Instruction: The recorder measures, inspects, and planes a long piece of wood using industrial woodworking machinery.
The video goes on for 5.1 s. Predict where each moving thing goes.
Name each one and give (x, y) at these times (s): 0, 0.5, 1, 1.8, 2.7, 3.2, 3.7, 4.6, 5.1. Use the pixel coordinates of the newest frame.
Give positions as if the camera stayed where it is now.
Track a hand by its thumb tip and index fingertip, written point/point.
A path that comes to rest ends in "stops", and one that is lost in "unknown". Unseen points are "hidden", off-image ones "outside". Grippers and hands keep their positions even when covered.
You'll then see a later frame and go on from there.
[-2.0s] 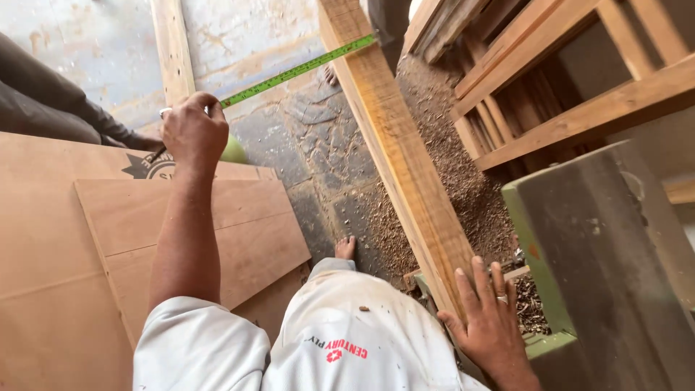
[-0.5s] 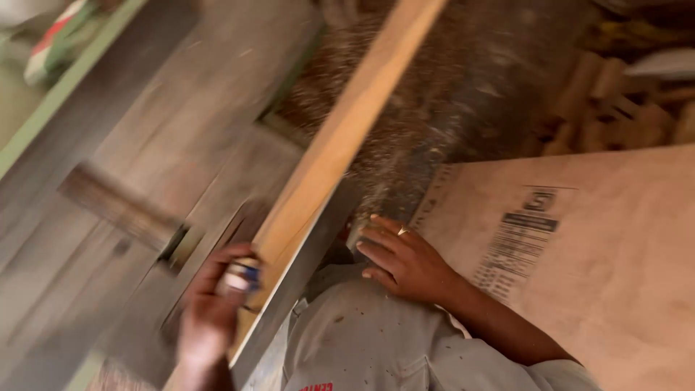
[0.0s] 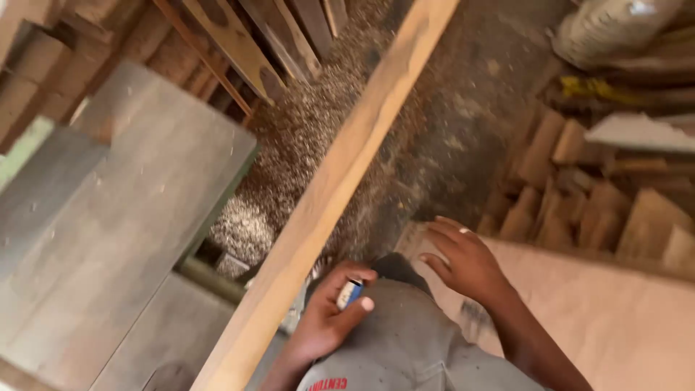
long wooden beam: (317, 206) (317, 206) (161, 333) (263, 304) (295, 298) (299, 287) (382, 227) (105, 300) (105, 300)
blue tape measure with green blade: (350, 293) (348, 292) (380, 267) (424, 256) (432, 238) (437, 225) (437, 223) (461, 345) (463, 328)
left hand: (370, 303)/(371, 280) (360, 294)/(358, 289) (346, 271)/(356, 237) (420, 231)/(403, 250) (429, 203)/(423, 215) (436, 195)/(422, 230) (445, 205)/(407, 228) (449, 320)/(447, 325) (452, 307)/(452, 313)
right hand: (420, 260)/(421, 232) (442, 237)/(444, 202) (420, 247)/(367, 200) (416, 204)/(371, 213) (379, 186)/(369, 199) (387, 207)/(379, 223) (525, 5)/(514, 57) (365, 172)/(362, 166) (371, 156)/(359, 150)

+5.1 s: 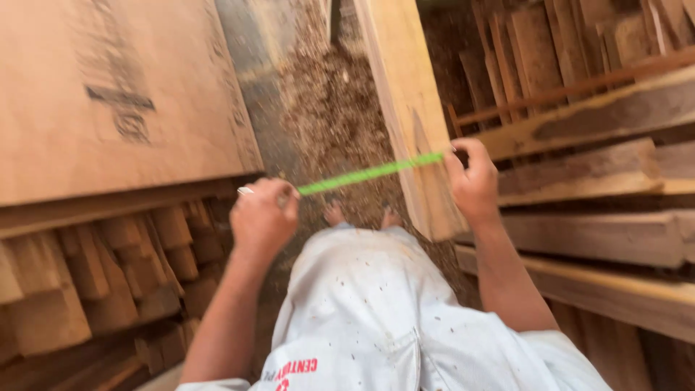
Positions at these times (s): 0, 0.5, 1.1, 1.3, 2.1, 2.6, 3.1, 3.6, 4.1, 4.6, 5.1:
blue tape measure with green blade: (276, 198) (186, 55) outside outside outside outside outside outside outside outside outside
left hand: (295, 193)/(290, 194) (204, 43)/(202, 45) outside outside outside outside outside outside outside outside outside
right hand: (447, 153)/(455, 144) (390, 104)/(411, 61) outside outside outside outside outside outside outside outside outside

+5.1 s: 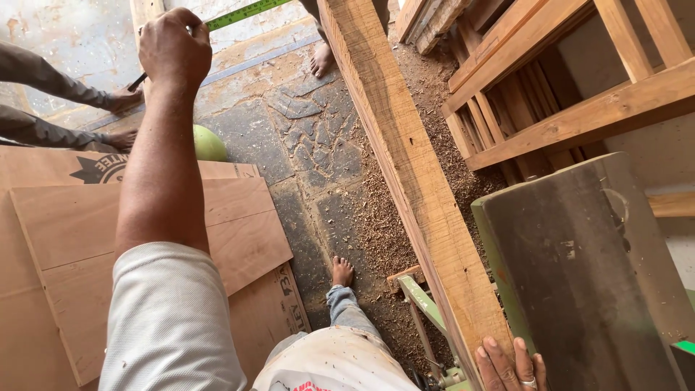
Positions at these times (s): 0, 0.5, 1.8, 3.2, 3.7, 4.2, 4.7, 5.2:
long wooden beam: (415, 179) (415, 179) (415, 179) outside outside outside outside outside
blue tape measure with green blade: (185, 33) (243, 238) hidden outside outside outside outside outside
left hand: (199, 27)/(198, 27) (255, 231)/(251, 227) outside outside outside outside outside outside
right hand: (473, 383)/(482, 353) outside/(471, 365) outside outside outside outside outside outside

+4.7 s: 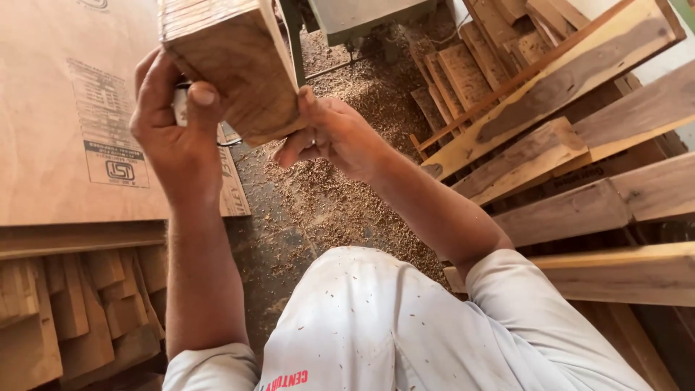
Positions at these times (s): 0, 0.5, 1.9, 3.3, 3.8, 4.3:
long wooden beam: (230, 54) (234, 46) (307, 79) (364, 52) (312, 87) (324, 88)
blue tape measure with green blade: (185, 96) (204, 115) (309, 286) hidden hidden hidden
left hand: (207, 90)/(198, 55) (232, 113)/(213, 87) (323, 274)/(327, 278) (410, 139)/(412, 150) (350, 182)/(344, 184) (365, 175)/(356, 178)
right hand: (310, 92)/(280, 138) (312, 108)/(283, 140) (335, 172)/(352, 128) (432, 143)/(446, 106) (372, 190)/(367, 188) (392, 174)/(397, 170)

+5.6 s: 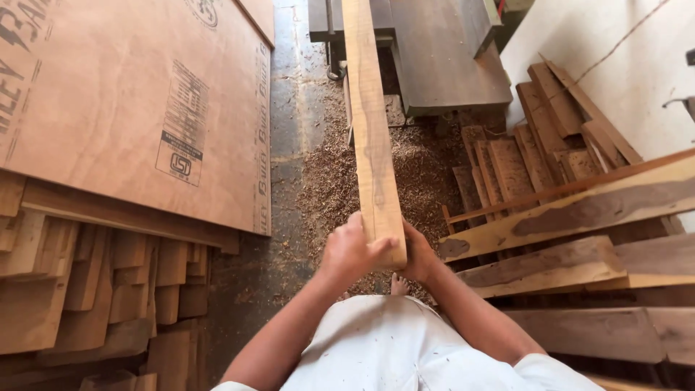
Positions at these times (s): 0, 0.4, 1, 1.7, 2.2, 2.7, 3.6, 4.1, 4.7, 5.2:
long wooden beam: (371, 125) (371, 102) (383, 126) (387, 135) (392, 113) (376, 108) hidden hidden (303, 112) (346, 179)
left hand: (392, 243)/(367, 231) (354, 184)/(347, 141) (342, 172)/(333, 105) (338, 179)/(330, 111) (315, 162)/(306, 87) (306, 155)/(315, 100) unknown
right hand: (400, 218)/(372, 227) (400, 177)/(370, 180) (420, 160)/(371, 158) (420, 172)/(372, 165) (423, 145)/(372, 143) (406, 147)/(366, 147) (400, 101)/(405, 83) outside (442, 188)/(461, 185) (383, 312)/(382, 282)

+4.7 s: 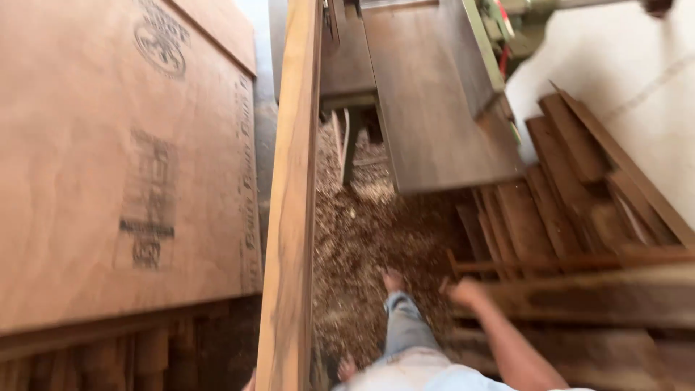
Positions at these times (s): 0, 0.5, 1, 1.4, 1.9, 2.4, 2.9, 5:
long wooden beam: (292, 174) (324, 297) (360, 372) outside outside outside outside (553, 373)
left hand: (264, 328)/(299, 330) outside/(333, 383) outside outside outside outside outside (569, 384)/(512, 342)
right hand: (444, 273)/(467, 267) outside outside outside outside outside outside outside

